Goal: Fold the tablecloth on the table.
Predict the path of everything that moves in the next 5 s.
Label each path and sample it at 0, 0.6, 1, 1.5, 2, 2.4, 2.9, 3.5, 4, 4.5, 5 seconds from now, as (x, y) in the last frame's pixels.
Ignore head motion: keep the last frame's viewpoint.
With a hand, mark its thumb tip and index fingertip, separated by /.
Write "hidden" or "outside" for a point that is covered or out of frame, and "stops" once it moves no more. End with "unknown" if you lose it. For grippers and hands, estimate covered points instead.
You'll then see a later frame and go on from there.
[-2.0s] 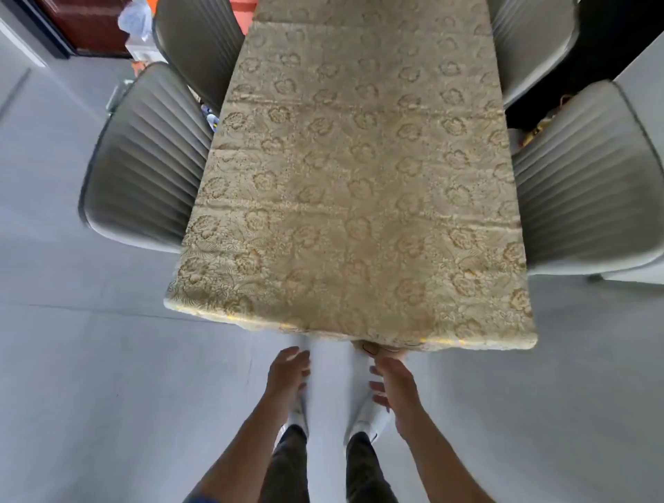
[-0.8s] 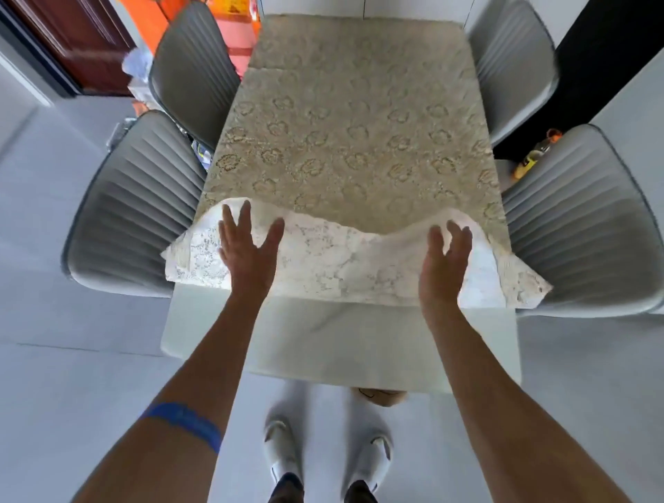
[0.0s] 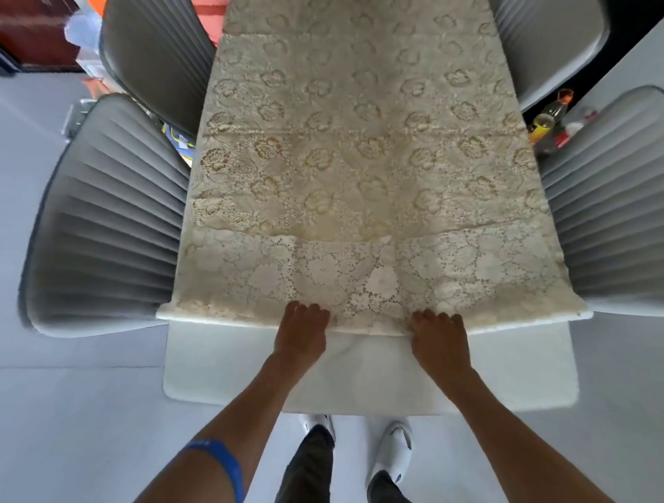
gold and cream lace tablecloth: (363, 156) (366, 177) (356, 169) (357, 152) (349, 101) (358, 118) (383, 214) (347, 183) (343, 171) (349, 171) (362, 156)
left hand: (315, 326)/(323, 313) (306, 335)/(312, 316) (295, 292)/(299, 282) (283, 265)/(282, 263) (300, 257)/(308, 226) (296, 255)/(305, 243) (310, 390)/(319, 367) (210, 217)/(220, 193) (227, 185)/(227, 187) (223, 158)/(227, 161) (277, 222)/(280, 208)
right hand: (430, 347)/(426, 337) (415, 328)/(404, 304) (409, 300)/(402, 285) (438, 252)/(430, 252) (393, 244)/(386, 206) (411, 243)/(408, 238) (411, 338)/(402, 329) (287, 197)/(281, 190) (354, 183)/(351, 166) (394, 155)/(390, 159) (337, 182)/(337, 158)

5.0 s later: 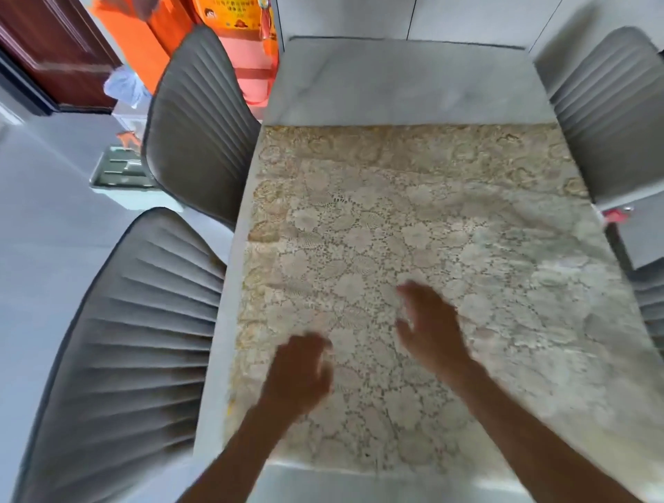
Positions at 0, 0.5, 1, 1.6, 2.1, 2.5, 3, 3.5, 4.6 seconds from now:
gold and cream lace tablecloth: (431, 290) (439, 303) (436, 362) (365, 278) (354, 271) (354, 273) (319, 275) (384, 388) outside
left hand: (327, 367)/(329, 343) (320, 498)/(323, 482) (322, 451)/(324, 440) (235, 279)/(227, 265) (245, 254)/(246, 260) (245, 219)/(240, 193) (244, 146)/(248, 171) (332, 246)/(278, 324) outside
right hand: (399, 320)/(398, 286) (449, 501)/(438, 464) (396, 425)/(382, 411) (270, 269)/(268, 239) (270, 247)/(271, 220) (279, 237)/(275, 233) (240, 115)/(257, 132) (304, 183)/(349, 190) outside/(637, 491)

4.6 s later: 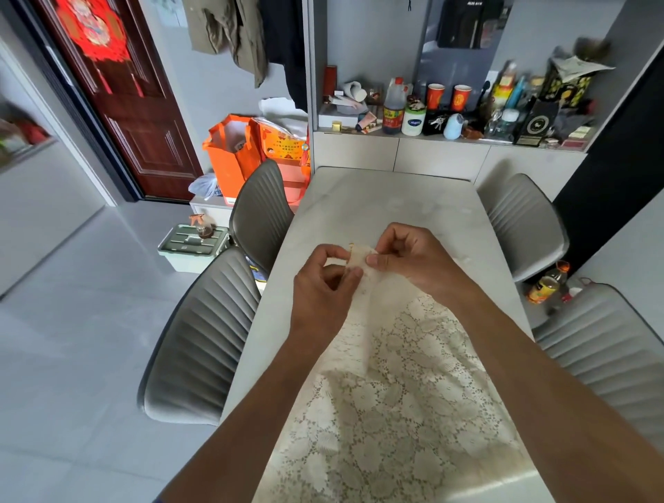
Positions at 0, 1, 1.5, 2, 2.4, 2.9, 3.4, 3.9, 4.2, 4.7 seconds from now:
gold and cream lace tablecloth: (394, 389) (424, 476) outside hidden hidden hidden hidden hidden hidden hidden
left hand: (354, 270)/(348, 263) (480, 299)/(472, 299) unknown
right hand: (366, 263)/(378, 256) (445, 355)/(458, 335) outside unknown

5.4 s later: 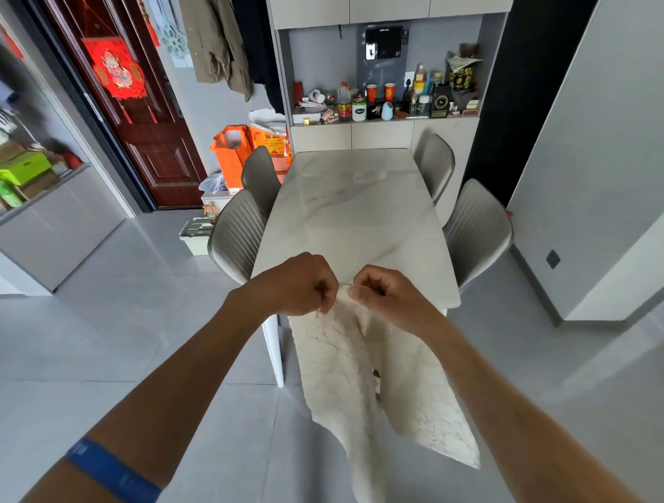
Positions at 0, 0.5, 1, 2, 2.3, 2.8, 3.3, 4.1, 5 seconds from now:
gold and cream lace tablecloth: (363, 379) (307, 361) (359, 400) (304, 412) (285, 432) (311, 400) (299, 376) (347, 376) (286, 366)
left hand: (309, 292)/(324, 312) (265, 260)/(291, 277) (277, 395)/(295, 397) (298, 382)/(296, 394) (269, 379)/(263, 384) (262, 377)/(260, 375) (258, 360)/(261, 358) (248, 362)/(245, 361) (249, 309)/(254, 300)
right hand: (350, 293)/(356, 298) (359, 387)/(363, 400) (360, 332)/(352, 330) (382, 351)/(386, 346) (386, 350)/(388, 358) (385, 320)/(377, 318) (388, 334)/(378, 330) (390, 300)/(391, 296) (396, 336)/(402, 341)

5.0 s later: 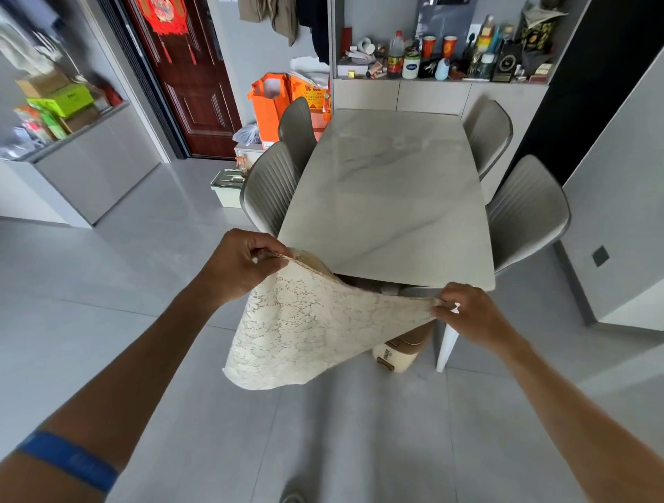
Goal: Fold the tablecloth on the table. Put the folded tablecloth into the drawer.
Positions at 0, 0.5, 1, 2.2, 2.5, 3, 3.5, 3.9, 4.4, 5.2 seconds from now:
gold and cream lace tablecloth: (311, 324) (368, 326) (377, 288) (422, 22) (389, 178) (389, 215) stops
left hand: (285, 260)/(292, 251) (269, 273)/(262, 279) (306, 222)/(305, 219) outside (340, 171)/(341, 168) (347, 198)/(347, 192) (373, 173)/(367, 158) (348, 161)/(342, 147) (299, 153)/(300, 132) (243, 117)/(253, 102)
right hand: (433, 311)/(439, 316) (423, 248)/(429, 253) (491, 210)/(492, 218) outside (446, 173)/(443, 169) (442, 213)/(443, 205) (423, 177)/(427, 168) (378, 161)/(383, 148) (317, 154)/(338, 137) (270, 132)/(291, 123)

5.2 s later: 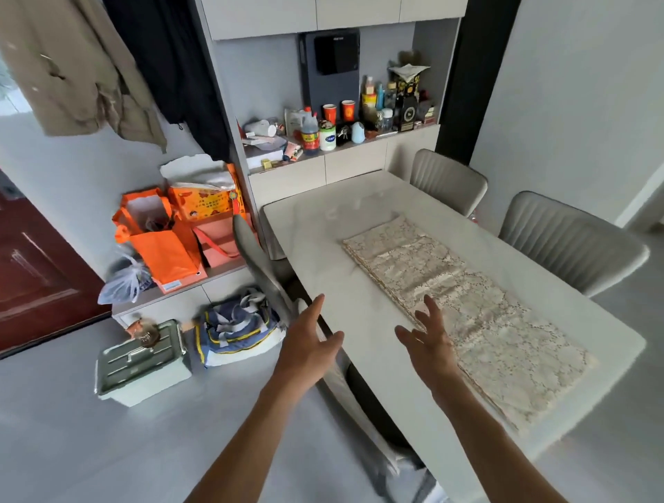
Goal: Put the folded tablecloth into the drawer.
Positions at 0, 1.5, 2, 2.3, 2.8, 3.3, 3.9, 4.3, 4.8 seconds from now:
gold and cream lace tablecloth: (456, 306) (456, 306) (456, 306) (439, 301) (435, 293) (435, 293) (434, 288) stops
left hand: (340, 332)/(323, 292) (355, 264)/(362, 260) (356, 262)/(364, 256) (357, 256)/(362, 257) (358, 248)/(363, 252) (350, 260)/(357, 258) (374, 267)/(381, 264) (398, 269)/(410, 250) (412, 316)/(416, 272)
right hand: (399, 330)/(422, 297) (371, 265)/(375, 264) (372, 269)/(376, 268) (371, 268)/(373, 267) (373, 264)/(375, 265) (385, 288)/(385, 284) (402, 300)/(415, 299) (418, 281)/(440, 270) (459, 317)/(495, 299)

